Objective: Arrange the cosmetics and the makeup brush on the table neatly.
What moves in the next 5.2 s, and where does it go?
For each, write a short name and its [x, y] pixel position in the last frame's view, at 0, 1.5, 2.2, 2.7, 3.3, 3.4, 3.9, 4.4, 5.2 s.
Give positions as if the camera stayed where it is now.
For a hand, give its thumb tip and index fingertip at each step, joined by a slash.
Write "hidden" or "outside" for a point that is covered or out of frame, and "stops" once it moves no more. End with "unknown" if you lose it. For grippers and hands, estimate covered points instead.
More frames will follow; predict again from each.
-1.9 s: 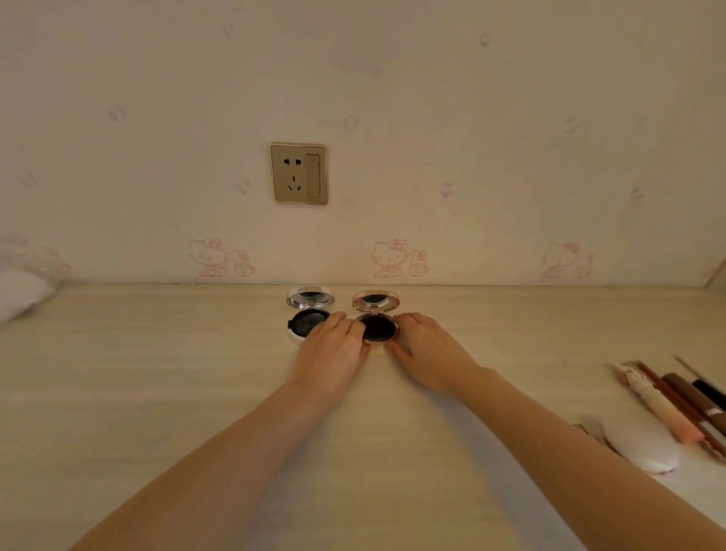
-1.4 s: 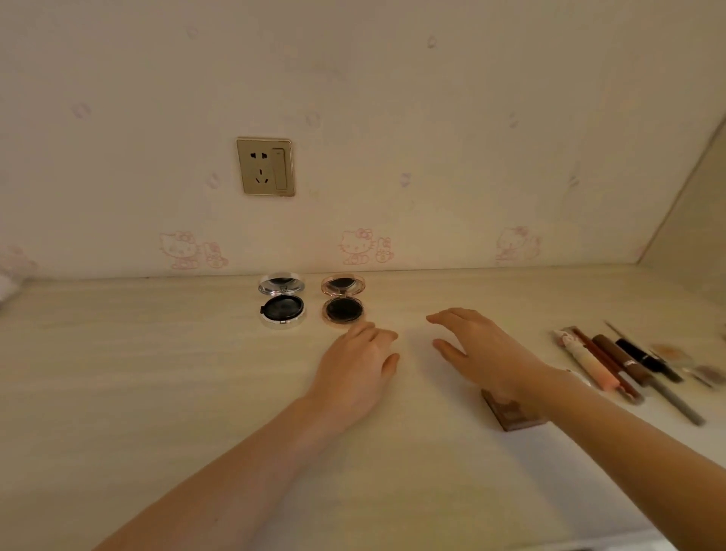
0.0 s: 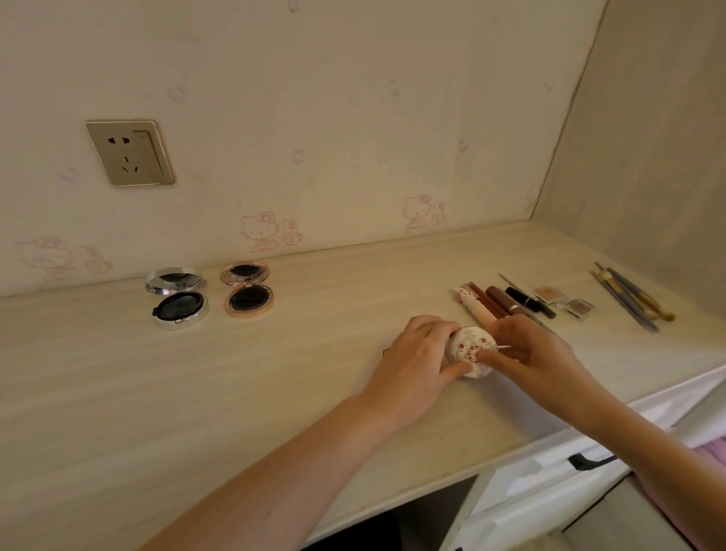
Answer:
white floral round compact: [471, 351] [237, 365] [231, 371] [243, 379] [253, 376] [253, 376] [250, 375] [251, 376] [291, 322]
left hand: [472, 362]/[460, 320] [262, 391]/[233, 325] [261, 398]/[254, 352] [263, 408]/[255, 351] [261, 400]/[229, 335] [261, 400]/[229, 336] [263, 406]/[224, 370] [263, 406]/[242, 375] [289, 329]/[283, 328]
right hand: [475, 355]/[483, 334] [247, 357]/[242, 330] [235, 374]/[216, 341] [250, 362]/[242, 332] [249, 349]/[244, 331] [248, 342]/[245, 332] [247, 339]/[241, 330] [275, 373]/[277, 353] [300, 334]/[299, 327]

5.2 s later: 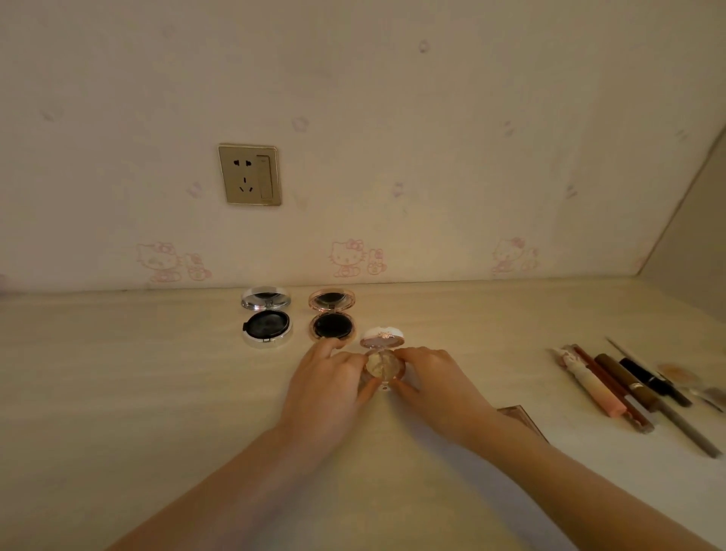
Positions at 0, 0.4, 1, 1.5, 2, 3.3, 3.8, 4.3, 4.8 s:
white floral round compact: [383, 360] [392, 325] [394, 313] stops
brown four-pan eyeshadow palette: [523, 421] [523, 421] [523, 421] [523, 421] [527, 441] [393, 423] [323, 410] [313, 416] [321, 419]
left hand: [382, 368]/[371, 365] [391, 330]/[376, 334] [389, 318]/[376, 319] [444, 378]/[436, 348] [514, 426]/[482, 393] [378, 413]/[375, 386] [312, 375]/[345, 384] [309, 386]/[337, 392] [311, 391]/[325, 389]
right hand: [389, 374]/[386, 365] [396, 339]/[403, 339] [397, 325]/[403, 306] [487, 372]/[481, 351] [528, 411]/[522, 415] [394, 442]/[394, 368] [324, 434]/[338, 370] [319, 437]/[322, 370] [350, 382]/[336, 356]

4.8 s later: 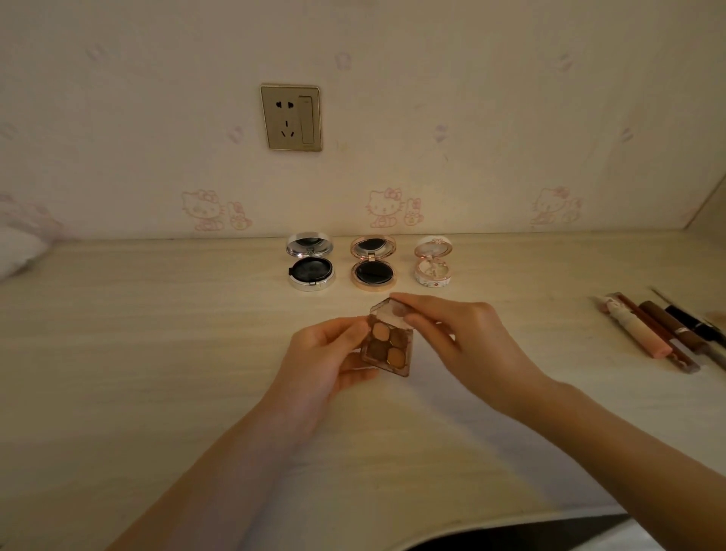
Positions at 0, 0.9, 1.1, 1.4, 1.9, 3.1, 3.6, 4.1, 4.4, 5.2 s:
brown four-pan eyeshadow palette: [387, 343] [395, 352] [395, 352] [397, 350] [390, 345] [308, 309] stops
left hand: [365, 326]/[377, 325] [384, 371]/[385, 349] [384, 371]/[383, 348] [386, 371]/[386, 349] [377, 362]/[379, 337] [291, 325]/[295, 305] [328, 331]/[338, 310] [500, 349]/[510, 328] [619, 339]/[627, 326] [719, 313]/[675, 314]
right hand: [406, 315]/[390, 292] [396, 319]/[379, 313] [395, 314]/[379, 309] [421, 305]/[416, 281] [406, 363]/[398, 332] [326, 316]/[323, 313] [391, 332]/[388, 304] [574, 357]/[565, 319] [696, 353]/[682, 332] outside

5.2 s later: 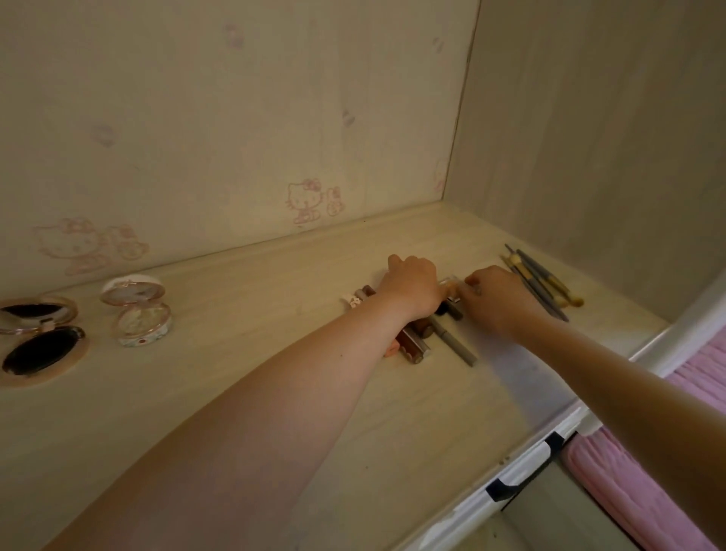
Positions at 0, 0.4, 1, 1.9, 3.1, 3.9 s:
orange eyeshadow in clear square case: [450, 285] [456, 286] [437, 279] [149, 398] outside outside
left hand: [449, 283]/[423, 291] [448, 288]/[441, 279] [440, 272]/[430, 257] [144, 384]/[151, 369] outside outside
right hand: [459, 281]/[469, 304] [461, 280]/[468, 278] [450, 280]/[452, 269] [165, 424]/[159, 330] outside [24, 399]/[13, 398]

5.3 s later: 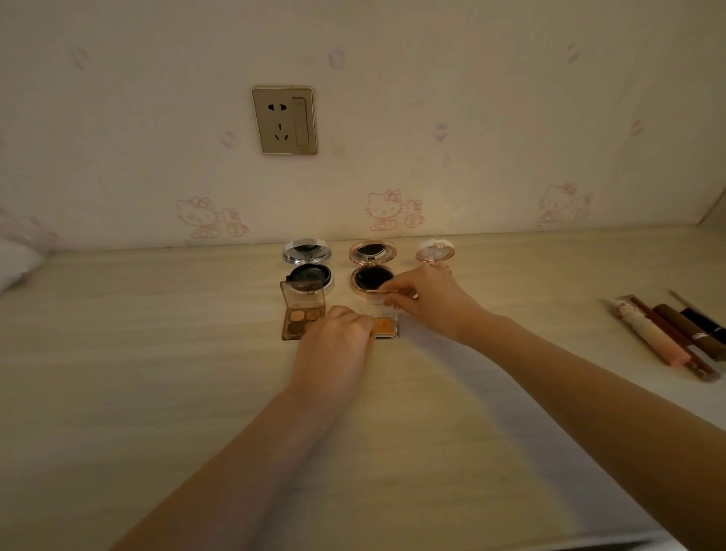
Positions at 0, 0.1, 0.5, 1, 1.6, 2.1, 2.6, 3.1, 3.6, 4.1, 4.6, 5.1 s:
mauve eyeshadow in clear square case: outside outside outside outside outside outside outside outside outside outside [525, 331] [459, 334]
left hand: [370, 327]/[375, 322] [370, 325]/[375, 320] [373, 329]/[372, 324] [372, 321]/[373, 317] [471, 334]/[467, 322] [690, 350]/[685, 347] outside outside outside [708, 327]/[720, 315] [509, 325]/[513, 311] [457, 336]/[440, 324]
right hand: [389, 296]/[379, 290] [391, 292]/[382, 280] [401, 326]/[397, 313] [400, 328]/[393, 314] [518, 340]/[504, 316] outside outside outside outside outside [542, 351]/[543, 338] [434, 356]/[455, 315]

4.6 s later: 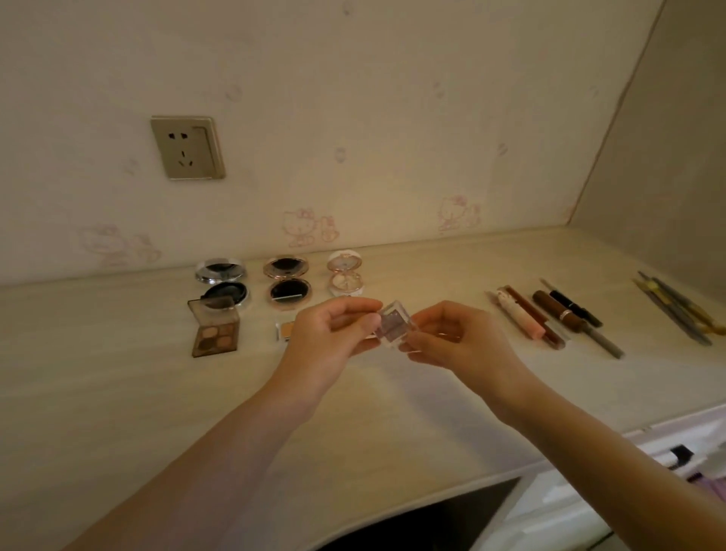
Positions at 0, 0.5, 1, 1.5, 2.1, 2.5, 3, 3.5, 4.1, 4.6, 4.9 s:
mauve eyeshadow in clear square case: [394, 323] [341, 331] [313, 333] [297, 333] [296, 328] [297, 330] [296, 335] [306, 333] [310, 333] [308, 341] [305, 353]
left hand: [379, 319]/[382, 307] [334, 334]/[324, 325] [299, 324]/[317, 327] [285, 319]/[305, 326] [287, 332]/[308, 322] [282, 323]/[305, 326] [281, 338]/[304, 334] [307, 356]/[299, 307] [291, 325]/[309, 325] [295, 341]/[313, 332] [289, 353]/[311, 345]
right hand: [408, 337]/[408, 327] [314, 353]/[334, 316] [298, 355]/[302, 316] [293, 366]/[282, 302] [292, 337]/[287, 317] [290, 350]/[281, 300] [293, 354]/[275, 306] [304, 323]/[300, 336] [297, 343]/[295, 312] [298, 360]/[290, 322] [319, 338]/[299, 329]

